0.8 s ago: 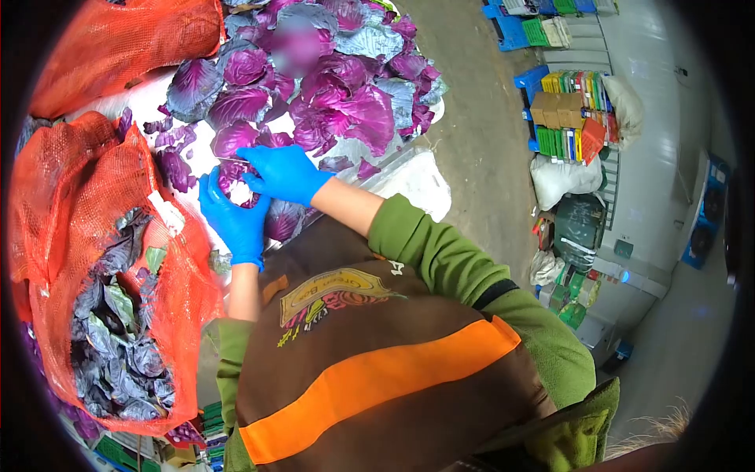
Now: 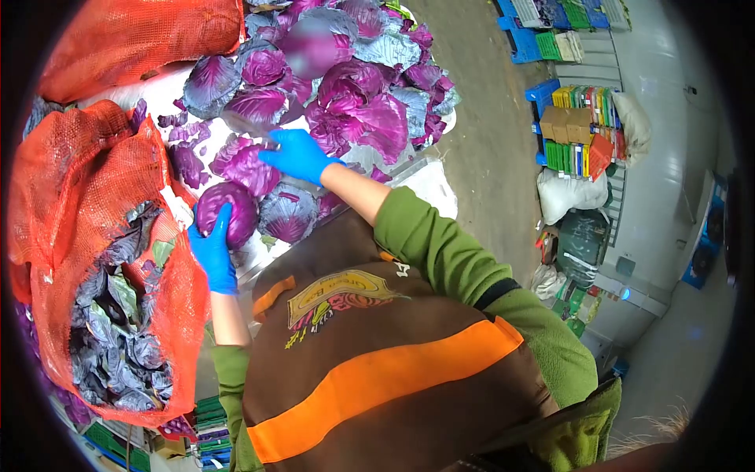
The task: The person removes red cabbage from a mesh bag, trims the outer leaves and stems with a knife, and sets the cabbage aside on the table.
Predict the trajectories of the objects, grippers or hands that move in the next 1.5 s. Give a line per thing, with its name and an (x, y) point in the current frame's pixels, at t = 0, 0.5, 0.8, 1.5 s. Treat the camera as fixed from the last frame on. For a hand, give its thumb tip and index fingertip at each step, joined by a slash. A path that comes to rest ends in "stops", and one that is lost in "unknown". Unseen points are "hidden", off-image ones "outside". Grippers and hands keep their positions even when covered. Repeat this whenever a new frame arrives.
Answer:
trimmed red cabbage head: (226, 214) (239, 190) (237, 194) (229, 214)
knife: (250, 129) (256, 126) (254, 168) (265, 149)
left hand: (231, 207)/(199, 202) (214, 200)/(219, 185) (212, 200)/(222, 182) (213, 236)/(197, 182)
right hand: (260, 157)/(266, 149) (266, 135)/(277, 104) (263, 190)/(261, 160) (265, 186)/(273, 154)

